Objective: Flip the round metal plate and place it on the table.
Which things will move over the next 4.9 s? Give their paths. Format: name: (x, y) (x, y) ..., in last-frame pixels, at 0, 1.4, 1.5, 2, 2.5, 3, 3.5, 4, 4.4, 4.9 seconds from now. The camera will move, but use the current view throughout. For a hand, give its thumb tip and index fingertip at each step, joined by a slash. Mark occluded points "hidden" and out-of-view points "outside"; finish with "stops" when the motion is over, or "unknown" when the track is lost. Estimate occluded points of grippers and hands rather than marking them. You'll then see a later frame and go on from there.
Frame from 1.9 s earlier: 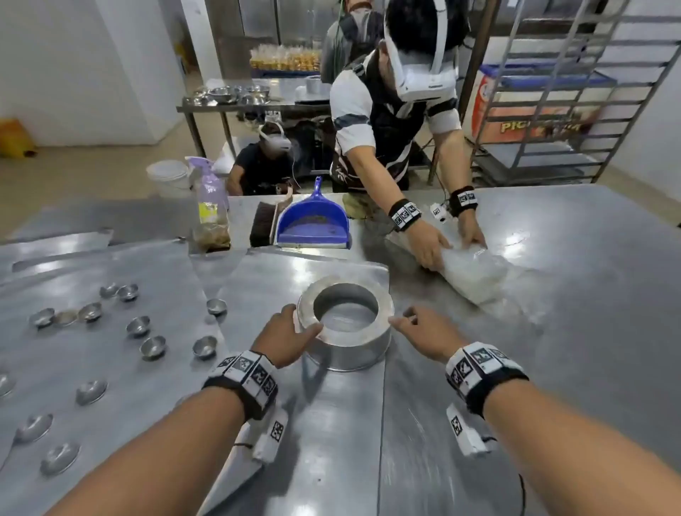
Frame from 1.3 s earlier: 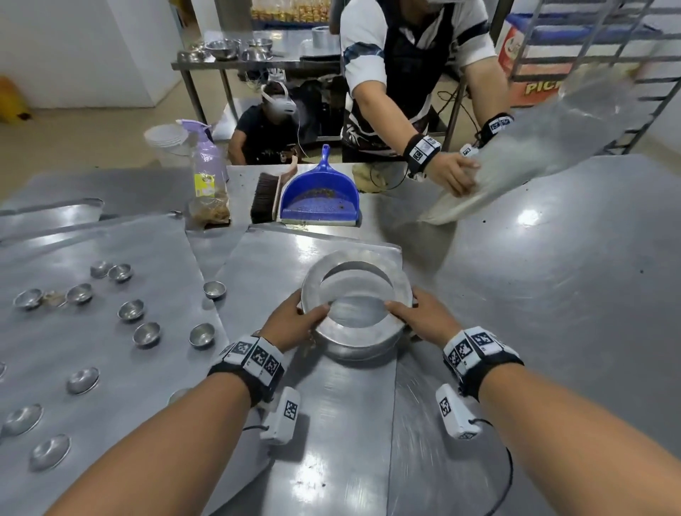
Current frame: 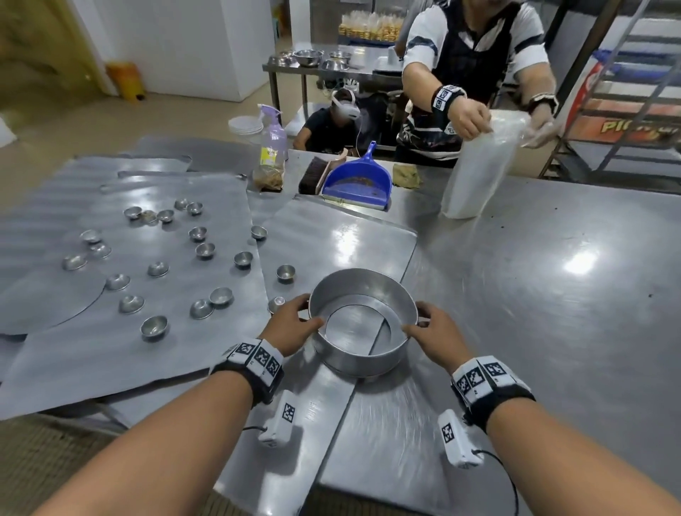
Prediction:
round metal ring pan: (363, 322) (363, 348) stops
flat round metal plate: (48, 298) (48, 298) (48, 298) (54, 296) (17, 350) outside (50, 269) (235, 277) (334, 289) (360, 308)
left hand: (324, 317)/(323, 299) (34, 318)/(25, 316) (4, 322)/outside (1, 328)/(7, 328) outside outside outside (189, 269)/(191, 249) (293, 273)/(295, 251) (330, 291)/(329, 270)
right hand: (403, 327)/(406, 307) (109, 296)/(122, 292) (90, 296)/(103, 291) (114, 293)/(110, 288) (50, 302)/(58, 294) outside (82, 239)/(99, 227) (269, 254)/(273, 245) (382, 278)/(380, 270) (411, 319)/(408, 307)

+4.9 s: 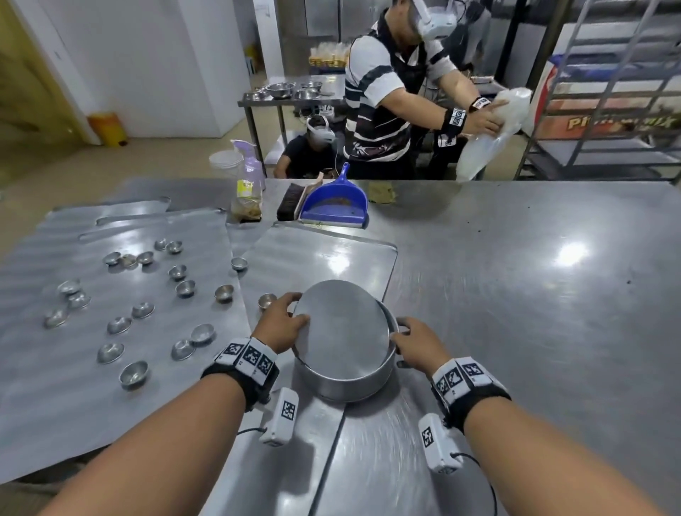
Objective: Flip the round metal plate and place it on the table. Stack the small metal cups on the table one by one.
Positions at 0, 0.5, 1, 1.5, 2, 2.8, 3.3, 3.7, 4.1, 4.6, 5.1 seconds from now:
round metal ring pan: (347, 367) (347, 367) (347, 367) (347, 367) (362, 347) (443, 332) (456, 339) stops
flat round metal plate: (342, 330) (348, 336) (347, 332) (359, 341) (362, 340) (450, 331) (452, 336) stops
small metal cup: (202, 335) (202, 335) (202, 335) (202, 335) (202, 335) (202, 335) (202, 335) (202, 335) (202, 335) (203, 333) (216, 332)
left hand: (308, 316)/(306, 295) (311, 319)/(302, 314) (309, 315)/(314, 300) (321, 329)/(320, 320) (334, 320)/(328, 313) (405, 319)/(401, 306) (417, 320)/(408, 312) (319, 326)/(315, 327) (197, 354)/(189, 344) (208, 340)/(200, 332) (221, 336)/(213, 326)
right hand: (393, 335)/(390, 322) (396, 328)/(390, 317) (394, 322)/(387, 315) (406, 322)/(394, 315) (413, 322)/(406, 312) (499, 321)/(486, 302) (514, 317)/(511, 310) (388, 287)/(387, 287) (262, 330)/(269, 317) (261, 334)/(263, 327) (264, 342)/(274, 332)

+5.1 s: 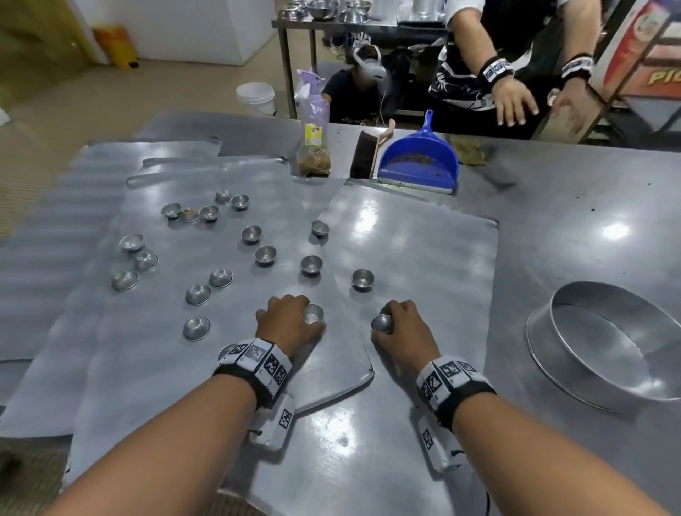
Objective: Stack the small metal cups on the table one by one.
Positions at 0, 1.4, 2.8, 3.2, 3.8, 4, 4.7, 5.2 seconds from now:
small metal cup: (313, 314) (321, 325) (270, 385) (174, 371) (156, 366) hidden hidden hidden
small metal cup: (382, 322) (389, 335) (272, 380) (177, 367) (161, 362) hidden hidden hidden
small metal cup: (232, 359) (232, 359) (232, 359) (229, 359) (202, 330) (186, 349) (210, 346) (215, 347)
left hand: (323, 321)/(308, 306) (331, 339)/(327, 312) (256, 392)/(267, 374) (163, 375)/(175, 362) (149, 375)/(161, 357) (146, 374)/(164, 357) (196, 360)/(206, 348) (203, 363)/(211, 347)
right hand: (374, 333)/(382, 321) (376, 347)/(388, 321) (265, 409)/(263, 360) (218, 352)/(224, 323) (167, 356)/(184, 321) (154, 373)/(160, 338) (264, 333)/(270, 302) (275, 347)/(280, 334)

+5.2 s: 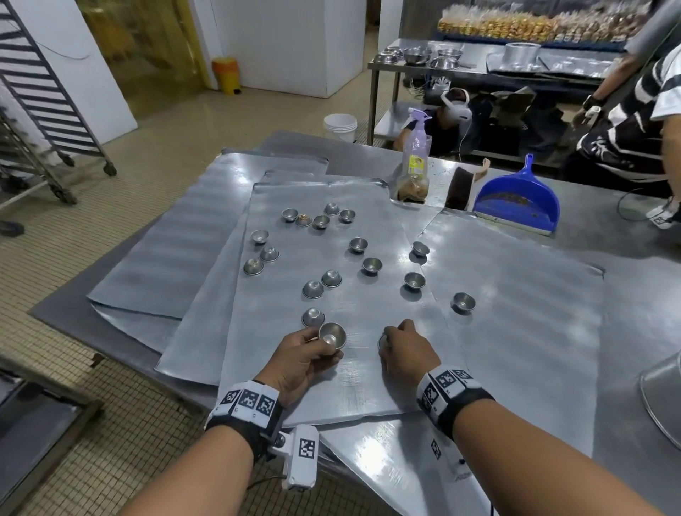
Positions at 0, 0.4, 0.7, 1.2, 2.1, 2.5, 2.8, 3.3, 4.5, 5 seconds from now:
small metal cup: (384, 342) (386, 339) (391, 340) (399, 352) (390, 317) (393, 318) (384, 321) hidden hidden hidden
small metal cup: (463, 302) (463, 302) (463, 302) (463, 302) (459, 302) (456, 304) (447, 298) (328, 327) (269, 329) (270, 334)
small metal cup: (313, 317) (313, 317) (313, 317) (313, 317) (313, 317) (313, 317) (313, 317) hidden (321, 325) (325, 335)
left hand: (334, 346)/(337, 334) (338, 343)/(342, 334) (340, 342)/(344, 333) (335, 339)/(341, 339) (397, 328)/(398, 320) (400, 333)/(399, 317) (389, 332)/(392, 324) (307, 321)/(318, 326) (269, 339)/(272, 329) (268, 341)/(274, 338)
right hand: (384, 347)/(387, 337) (383, 345)/(388, 328) (381, 351)/(389, 343) (385, 360)/(394, 339) (450, 308)/(453, 301) (458, 309)/(459, 303) (441, 302)/(451, 292) (317, 344)/(325, 313) (313, 337)/(319, 326) (317, 344)/(321, 323)

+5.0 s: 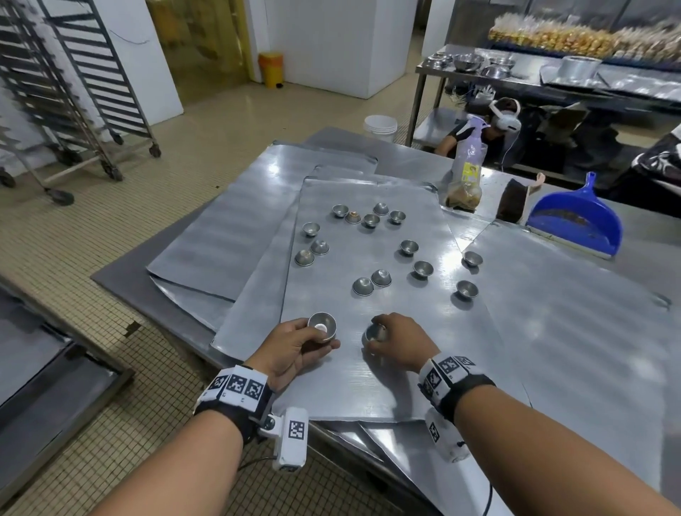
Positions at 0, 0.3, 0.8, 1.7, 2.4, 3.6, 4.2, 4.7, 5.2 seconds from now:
small metal cup: (375, 333) (381, 321) (358, 328) (318, 298) (337, 297) hidden hidden hidden hidden
small metal cup: (363, 286) (363, 286) (363, 286) (360, 286) (376, 300) (359, 295) (375, 293) (376, 298) (369, 301)
small metal cup: (466, 289) (466, 289) (466, 289) (466, 289) (466, 289) (466, 289) (464, 285) (455, 292) (404, 293)
left hand: (326, 332)/(329, 329) (321, 313)/(333, 326) (346, 310)/(361, 324) (320, 297)/(323, 297) (338, 294)/(341, 295) (348, 287)/(357, 290) (371, 296)/(376, 296) (374, 301)/(381, 299) (359, 293)/(368, 300)
right hand: (369, 342)/(372, 321) (369, 328)/(375, 308) (354, 338)/(356, 305) (363, 294)/(360, 281) (369, 304)/(372, 305) (351, 301)/(360, 276) (458, 290)/(461, 282) (450, 296)/(458, 296) (394, 296)/(404, 287)

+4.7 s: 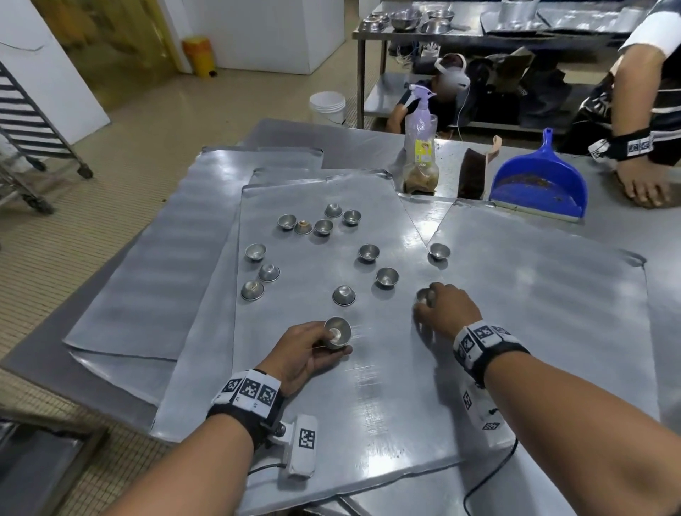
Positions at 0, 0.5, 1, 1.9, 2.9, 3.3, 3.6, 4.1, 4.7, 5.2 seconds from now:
small metal cup: (426, 297) (366, 319) (314, 333) (292, 330) (311, 326) (310, 329) hidden hidden hidden hidden
small metal cup: (344, 296) (344, 296) (344, 296) (341, 296) (365, 332) (339, 310) (299, 324) (239, 328) (190, 338) (203, 331)
small metal cup: (252, 289) (252, 289) (252, 289) (252, 289) (252, 289) (252, 289) (252, 289) (252, 289) (249, 291) (255, 309)
left hand: (334, 338)/(342, 333) (315, 332)/(327, 337) (304, 334)/(315, 338) (285, 333)/(296, 336) (305, 329)/(313, 331) (296, 320)/(308, 326) (277, 317)/(291, 323) (226, 327)/(241, 329) (177, 338)/(189, 338) (189, 330)/(201, 331)
right hand: (420, 305)/(429, 302) (355, 329)/(366, 313) (321, 318)/(323, 314) (346, 302)/(344, 285) (357, 342)/(360, 326) (324, 320)/(338, 291) (287, 337)/(294, 305) (260, 314)/(266, 303) (252, 304)/(252, 284) (253, 315)/(261, 302)

